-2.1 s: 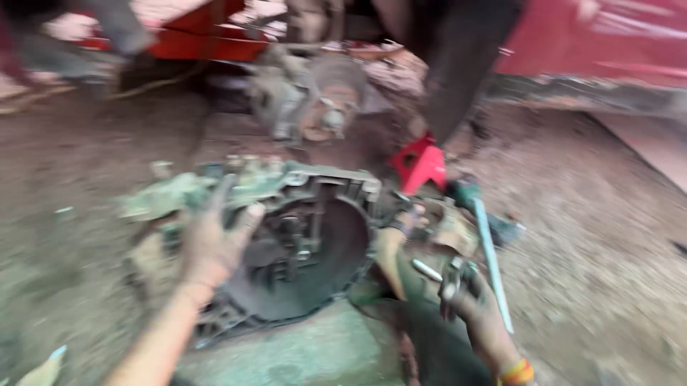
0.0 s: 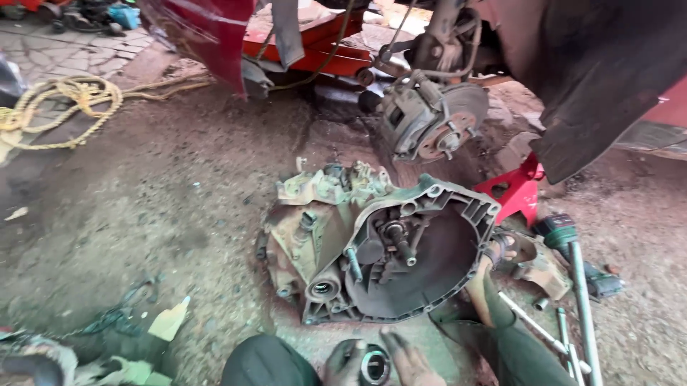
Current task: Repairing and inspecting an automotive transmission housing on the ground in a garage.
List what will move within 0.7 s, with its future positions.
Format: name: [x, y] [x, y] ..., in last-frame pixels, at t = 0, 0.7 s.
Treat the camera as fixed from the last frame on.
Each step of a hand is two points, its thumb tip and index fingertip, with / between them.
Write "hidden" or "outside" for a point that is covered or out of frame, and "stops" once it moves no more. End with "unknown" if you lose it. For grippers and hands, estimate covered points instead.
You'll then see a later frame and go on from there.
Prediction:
left hand: [364, 373]/[369, 369] [317, 265]/[322, 225]
right hand: [401, 370]/[398, 325] [437, 368]/[451, 332]

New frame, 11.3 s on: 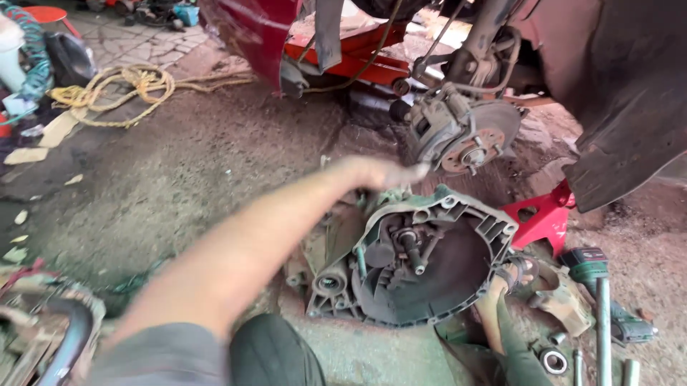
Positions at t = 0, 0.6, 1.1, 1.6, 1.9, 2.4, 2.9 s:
thin metal scraper blade: hidden hidden hidden hidden hidden [411, 305] [459, 350]
left hand: [423, 178]/[409, 176] [303, 297]/[328, 248] [301, 291]/[312, 254] [294, 326]/[276, 303] outside [305, 370]/[293, 335] [317, 345]/[297, 313]

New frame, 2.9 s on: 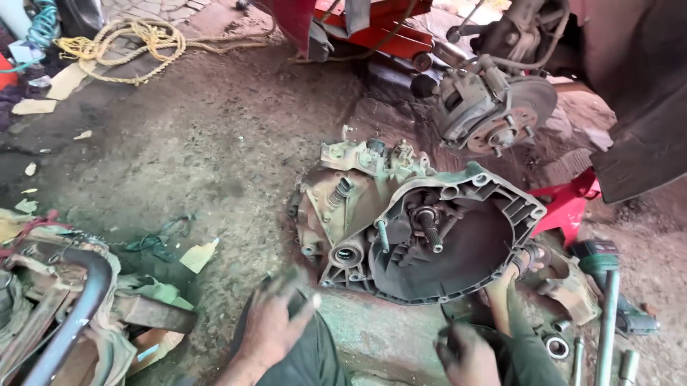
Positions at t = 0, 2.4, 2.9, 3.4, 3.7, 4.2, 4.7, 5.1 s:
transmission housing: [413, 227] [413, 227] [413, 227] [413, 227] [413, 227] [413, 227] [388, 207] [381, 205]
thin metal scraper blade: [447, 316] hidden hidden hidden [400, 333] [450, 320] [419, 274] [394, 285]
dark gray sandpaper strip: hidden hidden hidden [295, 176] [372, 331] [348, 349] stops
left hand: [319, 301]/[299, 270] outside outside [305, 189]/[305, 175] [385, 349]/[387, 346] [394, 309]/[376, 289] [429, 160]/[410, 147] [427, 160]/[404, 162]

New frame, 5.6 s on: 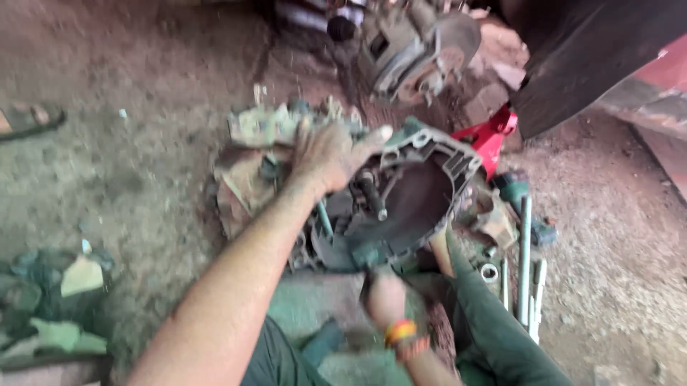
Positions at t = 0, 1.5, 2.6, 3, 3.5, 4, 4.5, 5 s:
thin metal scraper blade: [371, 268] [405, 253] [382, 264] [405, 249] [399, 256] [391, 261] [390, 261] [395, 259]
left hand: [388, 137]/[359, 137] [388, 148]/[369, 148] [389, 148]/[367, 149] [390, 147]/[362, 150] [389, 145]/[365, 149] [389, 145]/[364, 151] [388, 145]/[365, 156] [390, 145]/[365, 150]
right hand: [376, 278]/[373, 266] [409, 271]/[412, 241] [390, 273]/[391, 260] [399, 275]/[394, 251] [404, 281]/[399, 258] [403, 284]/[399, 267] [399, 278]/[396, 263] [392, 272]/[390, 262]

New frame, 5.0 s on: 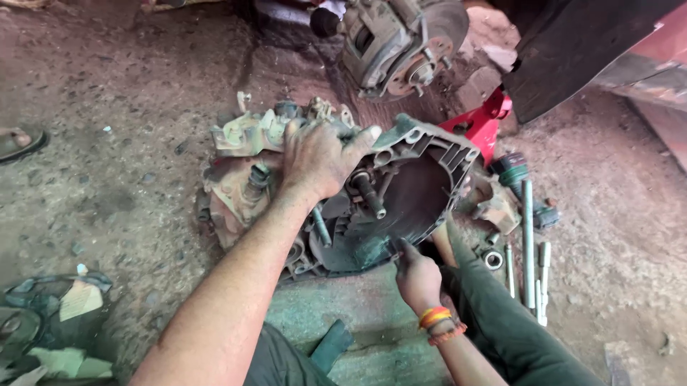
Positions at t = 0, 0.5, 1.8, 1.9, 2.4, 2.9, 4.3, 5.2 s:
transmission housing: [339, 198] [342, 196] [348, 203] [347, 200] [351, 200] [353, 198] [351, 198] [343, 191]
thin metal scraper blade: [395, 246] [359, 263] [326, 260] [325, 261] [323, 265] [317, 252] [308, 245] [341, 226]
right hand: [392, 259]/[390, 249] [363, 270]/[359, 260] [338, 271]/[334, 259] [334, 271]/[329, 260] [332, 278]/[327, 265] [325, 270]/[319, 268] [318, 257]/[312, 246] [342, 242]/[345, 240]

